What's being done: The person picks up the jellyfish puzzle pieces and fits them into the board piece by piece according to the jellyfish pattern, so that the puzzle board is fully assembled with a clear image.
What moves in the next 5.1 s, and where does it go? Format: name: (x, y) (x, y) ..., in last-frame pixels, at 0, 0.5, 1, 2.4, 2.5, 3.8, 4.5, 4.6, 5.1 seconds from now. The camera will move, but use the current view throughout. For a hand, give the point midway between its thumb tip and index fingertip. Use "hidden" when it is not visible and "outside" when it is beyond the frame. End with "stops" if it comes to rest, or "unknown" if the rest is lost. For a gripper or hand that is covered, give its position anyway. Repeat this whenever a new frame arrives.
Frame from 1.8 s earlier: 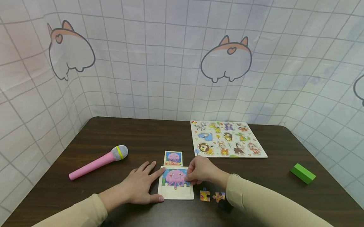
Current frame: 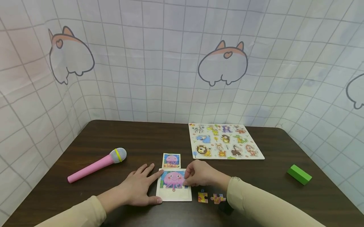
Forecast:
yellow corner jigsaw piece: (202, 197) (202, 197) (202, 197) (194, 193) (191, 192) (164, 193) stops
right hand: (185, 180) (199, 180) (201, 189) (192, 185) (190, 185) (166, 188) (169, 187) (170, 190) (165, 198)

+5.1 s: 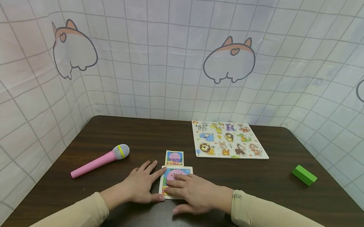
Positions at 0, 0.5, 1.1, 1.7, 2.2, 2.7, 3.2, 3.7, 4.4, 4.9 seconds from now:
right hand: (168, 196) (169, 201) (169, 201) (167, 202) (167, 201) (168, 202) (194, 185) (217, 188) (219, 193) (216, 189)

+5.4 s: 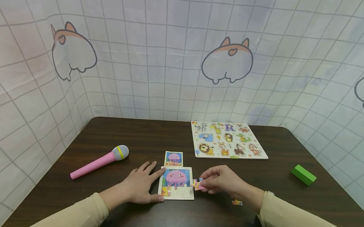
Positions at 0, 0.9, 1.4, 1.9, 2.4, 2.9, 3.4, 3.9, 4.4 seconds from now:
orange and pink edge jigsaw piece: (198, 185) (175, 191) stops
right hand: (199, 179) (178, 187) (179, 188) (180, 187) (177, 187) (180, 188) (186, 184) (221, 180) (232, 191)

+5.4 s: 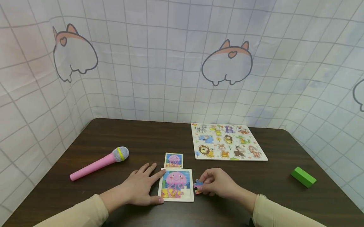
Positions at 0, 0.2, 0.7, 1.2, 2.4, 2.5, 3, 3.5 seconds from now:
blue, purple and orange corner jigsaw piece: (198, 187) (191, 191) (185, 192) (185, 193) hidden hidden hidden hidden
right hand: (198, 184) (190, 186) (185, 187) (186, 188) (172, 187) stops

